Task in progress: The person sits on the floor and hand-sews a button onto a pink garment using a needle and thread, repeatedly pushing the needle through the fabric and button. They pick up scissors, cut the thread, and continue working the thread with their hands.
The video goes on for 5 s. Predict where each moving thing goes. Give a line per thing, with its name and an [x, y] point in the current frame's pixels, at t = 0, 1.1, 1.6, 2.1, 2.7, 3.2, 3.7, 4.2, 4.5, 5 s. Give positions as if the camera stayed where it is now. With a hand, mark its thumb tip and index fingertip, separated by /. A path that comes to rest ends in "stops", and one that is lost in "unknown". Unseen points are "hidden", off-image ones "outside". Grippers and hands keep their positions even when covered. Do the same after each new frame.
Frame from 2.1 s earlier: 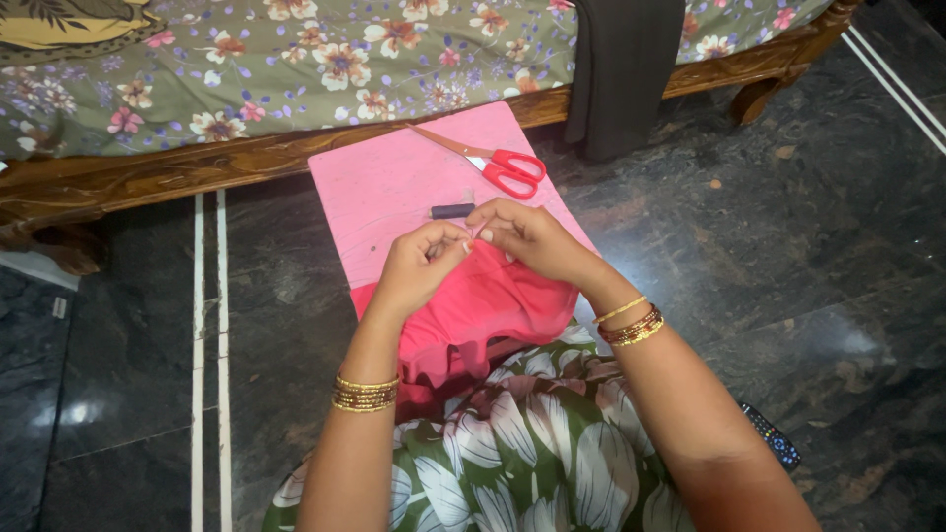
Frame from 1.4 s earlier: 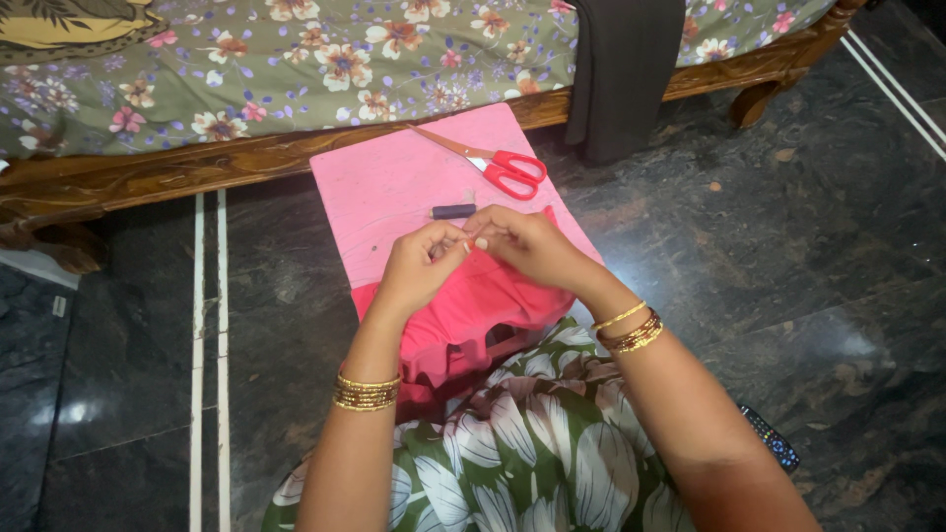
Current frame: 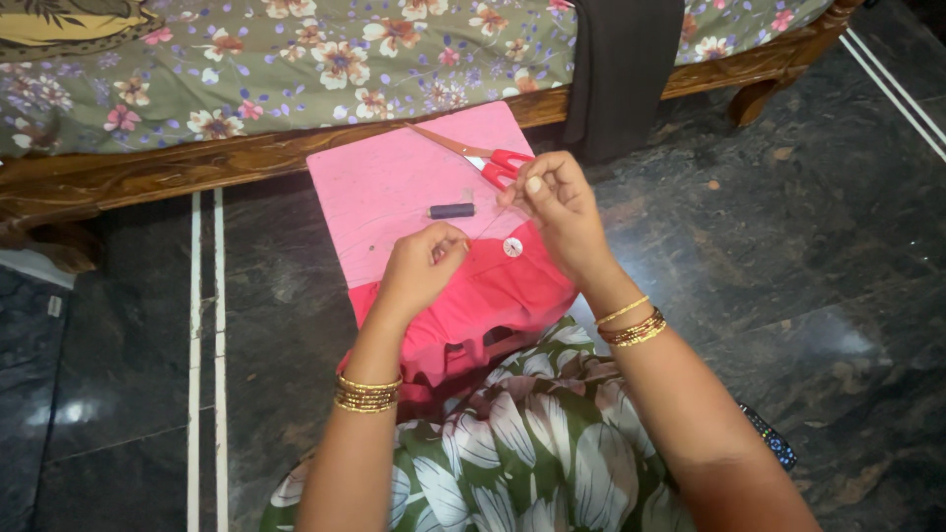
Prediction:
sewing needle with thread: [517, 189] [483, 227] [478, 235] [476, 239] stops
right hand: [531, 181]/[531, 179] [494, 222]/[490, 218] [490, 230]/[484, 226] [489, 236]/[484, 233] [487, 242]/[483, 234] [488, 250]/[484, 243] [488, 250]/[483, 244] [487, 243]/[478, 232] [485, 244]/[477, 235] [484, 251]/[475, 238]

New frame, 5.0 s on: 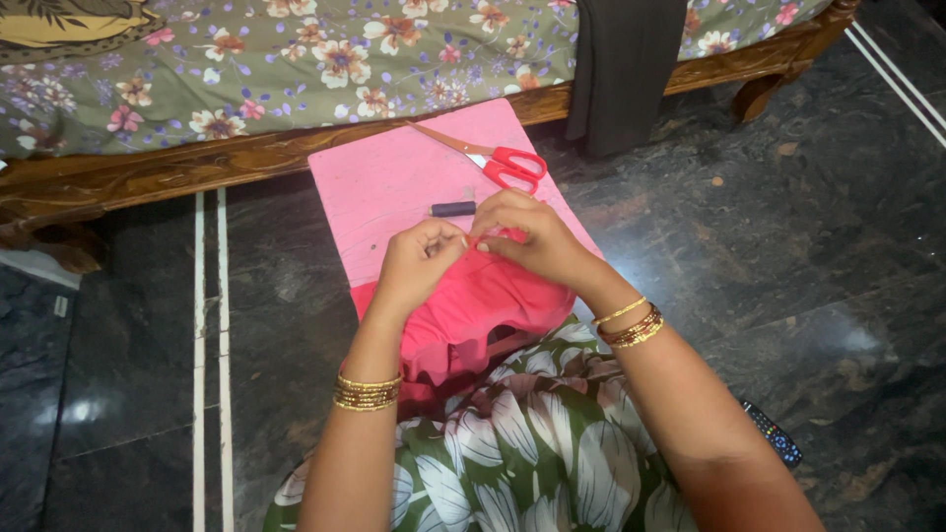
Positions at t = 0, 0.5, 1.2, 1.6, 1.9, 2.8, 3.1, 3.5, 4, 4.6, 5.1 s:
sewing needle with thread: [473, 241] [469, 241] [483, 220] [509, 190] [513, 187] [505, 206] [504, 208] [506, 204] [495, 240] [486, 247] [481, 251]
left hand: [464, 239]/[467, 239] [464, 236]/[467, 238] [463, 238]/[460, 238] [468, 247]/[467, 239] [474, 254]/[468, 241] [480, 256]/[480, 245] [470, 257]/[472, 246] [483, 260]/[482, 247] [480, 263]/[481, 252] [470, 260]/[471, 252] [465, 260]/[469, 254]
right hand: [486, 249]/[477, 236] [476, 247]/[479, 240] [488, 219]/[489, 217] [519, 184]/[519, 182] [523, 180]/[523, 178] [512, 200]/[512, 198] [507, 202]/[507, 201] [510, 197]/[510, 191] [503, 235]/[500, 232] [498, 243]/[494, 239] [496, 248]/[492, 244]

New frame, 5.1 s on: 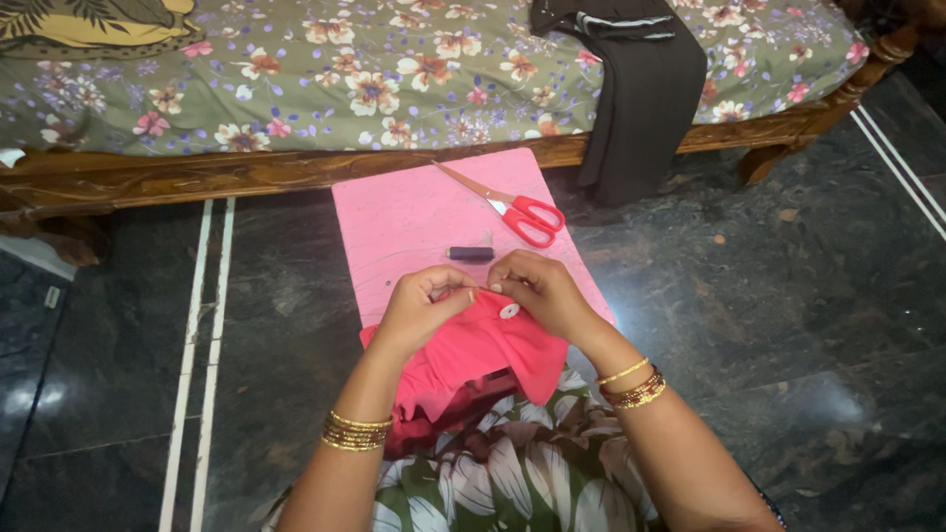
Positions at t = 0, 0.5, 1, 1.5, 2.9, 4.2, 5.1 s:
sewing needle with thread: [486, 288] [481, 289] [482, 290] [482, 293] [478, 282] [491, 276] [517, 245]
right hand: [502, 287]/[499, 283] [496, 290]/[493, 288] [493, 290]/[491, 290] [493, 294]/[489, 294] [486, 291]/[487, 278] [500, 277]/[501, 271] [525, 240]/[523, 233]

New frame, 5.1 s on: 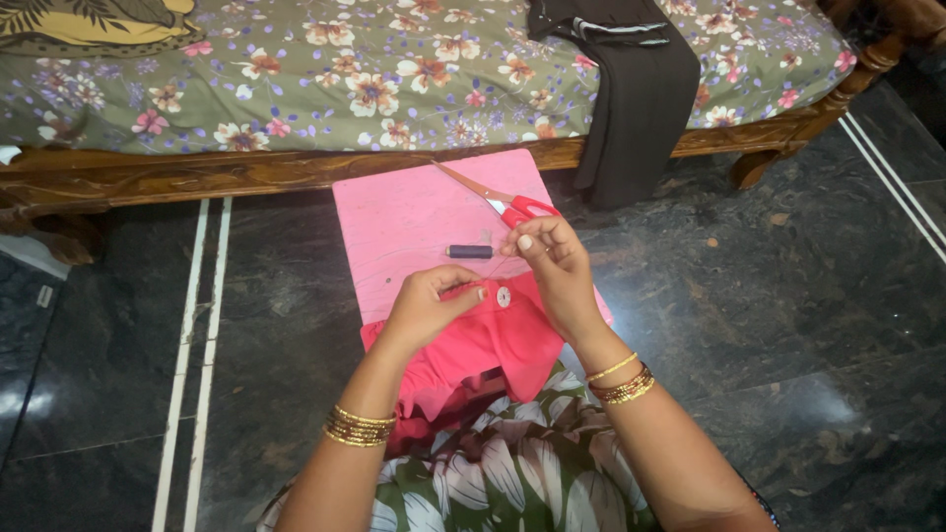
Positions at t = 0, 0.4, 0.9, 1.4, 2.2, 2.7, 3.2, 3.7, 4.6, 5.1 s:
sewing needle with thread: [514, 245] [514, 247] [489, 274] [499, 260] [495, 266] [482, 290] stops
right hand: [523, 241]/[521, 234] [521, 244]/[521, 238] [498, 270]/[495, 272] [507, 254]/[504, 252] [504, 263]/[499, 257] [491, 292]/[487, 284] stops

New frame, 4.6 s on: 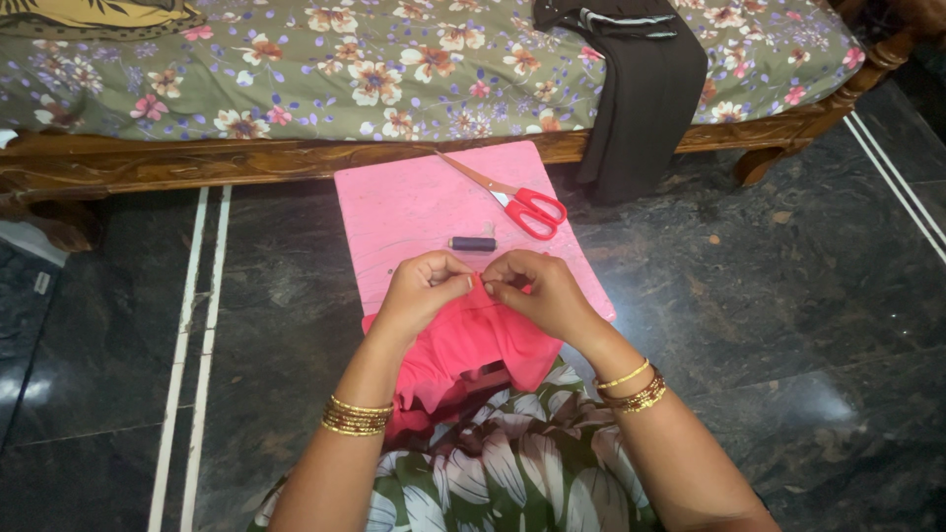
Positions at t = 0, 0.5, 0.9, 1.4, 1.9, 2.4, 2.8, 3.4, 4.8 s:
right hand: [492, 290]/[489, 280] [492, 291]/[489, 282] [490, 292]/[487, 282] [491, 290]/[487, 281] [492, 290]/[489, 279] [493, 291]/[492, 275] [493, 290]/[494, 274] [498, 277]/[497, 257] [497, 270]/[492, 267]

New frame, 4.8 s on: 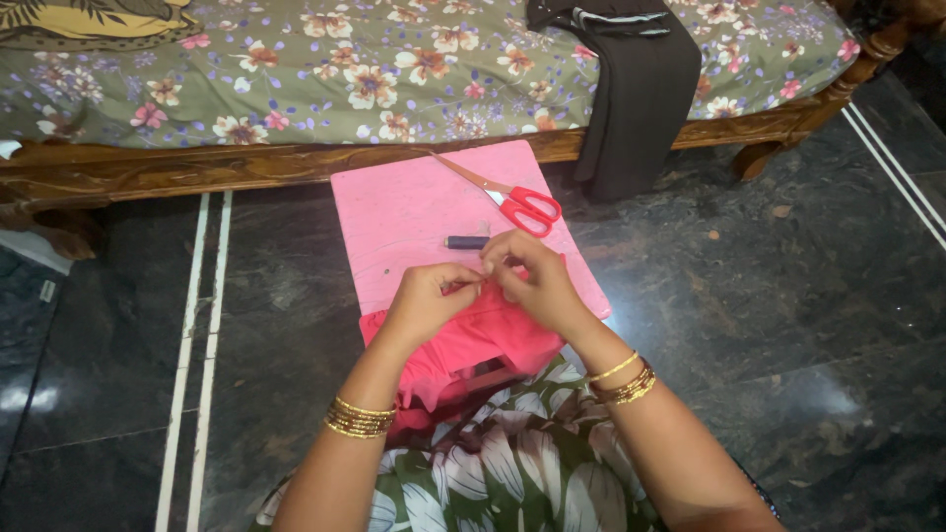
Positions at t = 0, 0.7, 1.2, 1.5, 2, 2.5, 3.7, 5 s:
sewing needle with thread: [485, 267] [508, 248] [496, 267] [492, 269] [490, 270] stops
right hand: [495, 269]/[490, 266] [517, 242]/[512, 239] [505, 271]/[502, 264] [502, 271]/[497, 267] stops

